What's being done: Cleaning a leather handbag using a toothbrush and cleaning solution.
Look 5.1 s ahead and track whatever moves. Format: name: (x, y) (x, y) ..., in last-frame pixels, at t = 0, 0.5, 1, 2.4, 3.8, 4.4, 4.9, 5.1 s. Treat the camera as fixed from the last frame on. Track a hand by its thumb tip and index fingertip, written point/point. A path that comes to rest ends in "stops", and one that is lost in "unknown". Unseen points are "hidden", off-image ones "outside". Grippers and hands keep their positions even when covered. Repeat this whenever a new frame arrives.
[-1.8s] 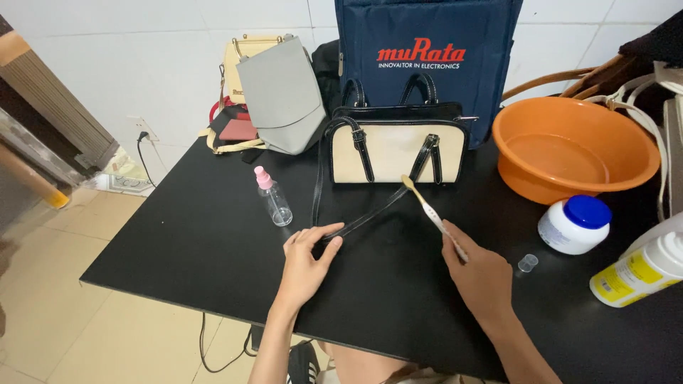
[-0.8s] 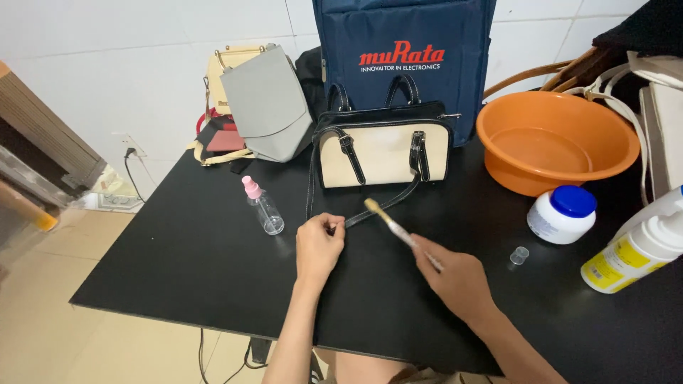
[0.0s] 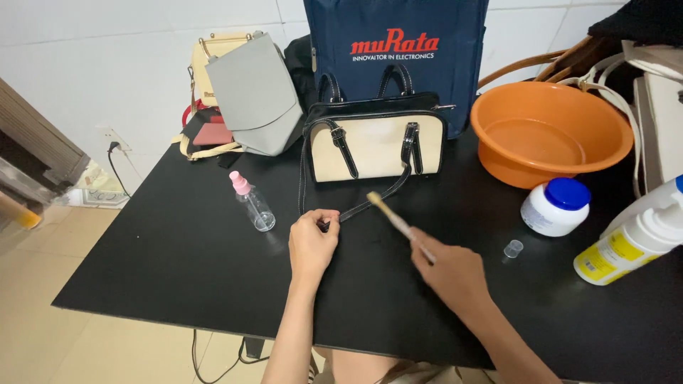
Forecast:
white and yellow toothbrush: (400, 225) (387, 241) (389, 243) (406, 227) (414, 215) (423, 216) (407, 225) (424, 219)
left hand: (335, 219)/(338, 218) (337, 219)/(340, 217) (336, 220)/(339, 218) (337, 223)/(340, 219) (338, 213)/(328, 194) (335, 214)/(326, 204) stops
right hand: (418, 250)/(416, 238) (411, 263)/(397, 244) (412, 265)/(401, 251) (422, 252)/(417, 236) (425, 242)/(420, 229) (435, 237)/(432, 230) (423, 248)/(419, 237) (437, 237)/(430, 224)

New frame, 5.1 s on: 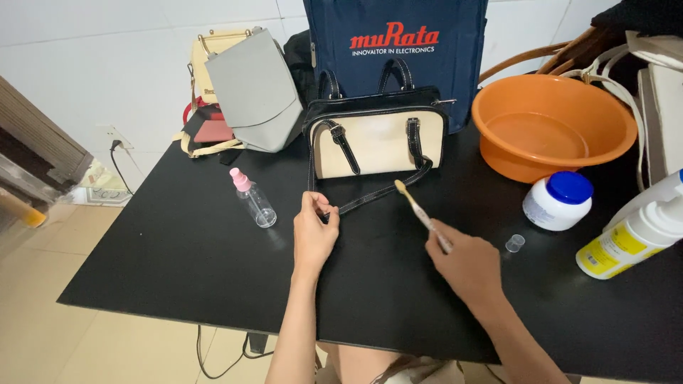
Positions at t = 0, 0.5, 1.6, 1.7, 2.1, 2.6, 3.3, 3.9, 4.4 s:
white and yellow toothbrush: (423, 217) (427, 213) (400, 221) (418, 216) (430, 210) (434, 206) (406, 214) (416, 187) (438, 154)
left hand: (334, 212)/(325, 207) (334, 211)/(326, 209) (335, 211)/(329, 210) (337, 212)/(331, 210) (316, 212)/(326, 193) (328, 212)/(328, 214) (340, 205)/(345, 205) (364, 262)/(366, 260) (339, 205)/(340, 208)
right hand: (436, 235)/(428, 222) (438, 234)/(429, 222) (418, 243)/(413, 232) (430, 234)/(426, 228) (443, 228)/(437, 218) (445, 226)/(439, 216) (417, 235)/(415, 223) (429, 205)/(422, 193) (449, 184)/(449, 164)

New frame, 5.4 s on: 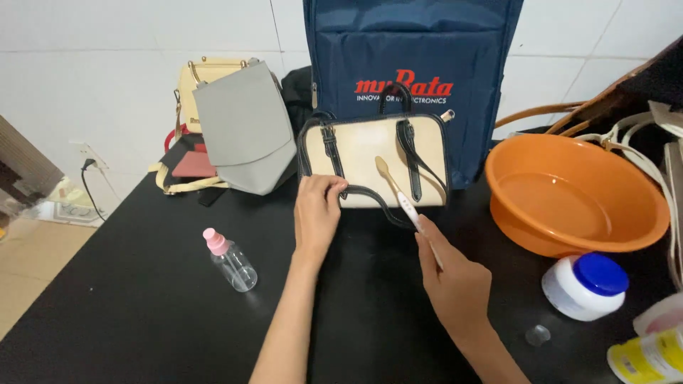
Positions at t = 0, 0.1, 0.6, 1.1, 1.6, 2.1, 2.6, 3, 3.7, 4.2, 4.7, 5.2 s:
cream and black leather handbag: (375, 160) (375, 162) (375, 188) (374, 184) (364, 197) (371, 198) (376, 208) (376, 197) (366, 235) (364, 237) (366, 236) (362, 229)
white and yellow toothbrush: (409, 209) (407, 209) (376, 226) (379, 228) (383, 240) (411, 232) (464, 261) (460, 256) (446, 259) (479, 306) (493, 308) (463, 314)
left hand: (338, 184)/(344, 186) (339, 185)/(345, 188) (323, 184)/(329, 182) (322, 189)/(327, 190) (302, 233)/(312, 240) (358, 288)/(369, 287) (312, 244)/(299, 223) (307, 238)/(296, 232) (347, 315)/(322, 314) (320, 342)/(351, 316) (376, 337)/(371, 334) (364, 315)/(358, 319)
right hand: (418, 243)/(423, 218) (417, 244)/(421, 218) (390, 259)/(392, 236) (396, 254)/(393, 234) (400, 256)/(400, 239) (434, 247)/(429, 237) (476, 281)/(469, 270) (468, 274)/(469, 261) (457, 281)/(455, 266) (502, 337)/(497, 314) (517, 339)/(511, 315) (485, 346)/(483, 323)

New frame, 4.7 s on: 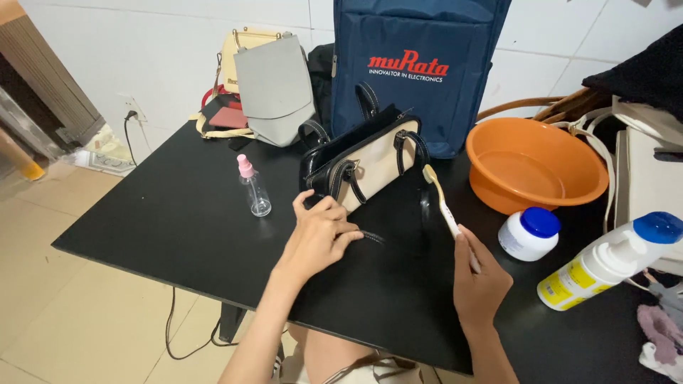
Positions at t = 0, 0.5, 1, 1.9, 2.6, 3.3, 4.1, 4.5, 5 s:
white and yellow toothbrush: (449, 219) (428, 225) (414, 247) (401, 258) (436, 247) (428, 248) (430, 247) (431, 247) (434, 242)
left hand: (361, 232)/(359, 233) (355, 225)/(351, 228) (347, 223)/(345, 230) (350, 223)/(345, 227) (350, 222)/(345, 228) (310, 205)/(313, 207) (327, 219)/(340, 229) (351, 215)/(355, 192) (367, 191)/(349, 209)
right hand: (462, 239)/(462, 226) (441, 247)/(442, 233) (427, 274)/(427, 255) (415, 282)/(414, 263) (443, 264)/(442, 255) (435, 267)/(435, 255) (438, 265)/(437, 254) (438, 265)/(437, 256) (442, 261)/(444, 248)

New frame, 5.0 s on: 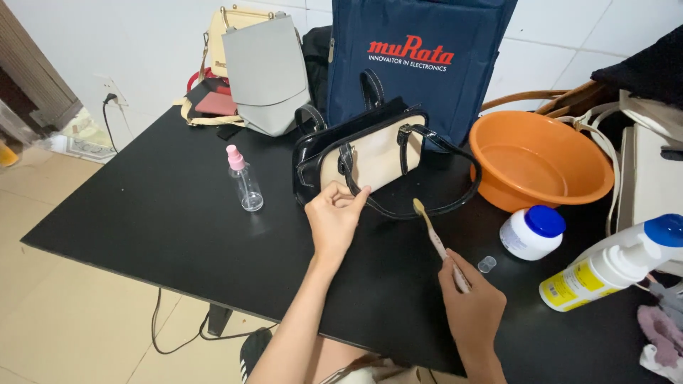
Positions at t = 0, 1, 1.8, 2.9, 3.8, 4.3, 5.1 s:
white and yellow toothbrush: (438, 243) (425, 253) (405, 247) (449, 247) (449, 248) (411, 253) (462, 288)
left hand: (367, 188)/(348, 207) (351, 197)/(339, 221) (351, 198)/(341, 217) (364, 202)/(354, 190) (342, 189)/(355, 187) (349, 194)/(349, 190) (337, 189)/(336, 186)
right hand: (446, 264)/(448, 250) (432, 275)/(434, 267) (414, 270)/(418, 258) (455, 272)/(457, 262) (455, 272)/(458, 260) (421, 280)/(425, 260) (474, 317)/(479, 295)

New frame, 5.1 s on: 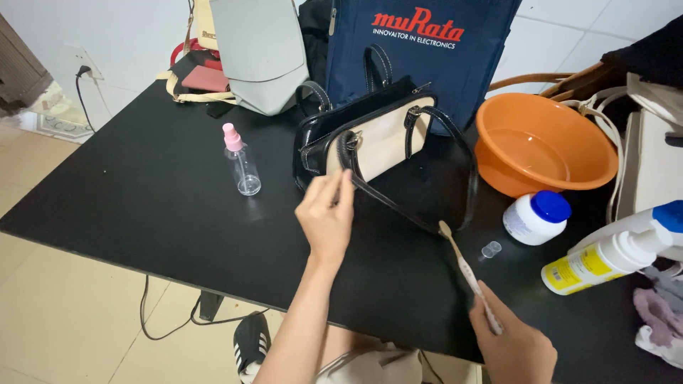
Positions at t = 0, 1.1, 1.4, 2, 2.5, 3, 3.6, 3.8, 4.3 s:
white and yellow toothbrush: (468, 275) (391, 192) (386, 187) (387, 182) (378, 199) (381, 214) (379, 201) (380, 227) (381, 209)
left hand: (346, 174)/(345, 171) (355, 182)/(355, 181) (354, 183)/(355, 178) (352, 183)/(352, 175) (353, 185)/(356, 181) (331, 189)/(352, 185) (328, 184)/(351, 183) stops
right hand: (480, 304)/(485, 282) (403, 226)/(407, 200) (400, 215)/(400, 194) (400, 207)/(402, 187) (394, 230)/(396, 210) (395, 250)/(398, 225) (395, 235)/(396, 212) (396, 263)/(396, 238) (396, 246)/(399, 221)

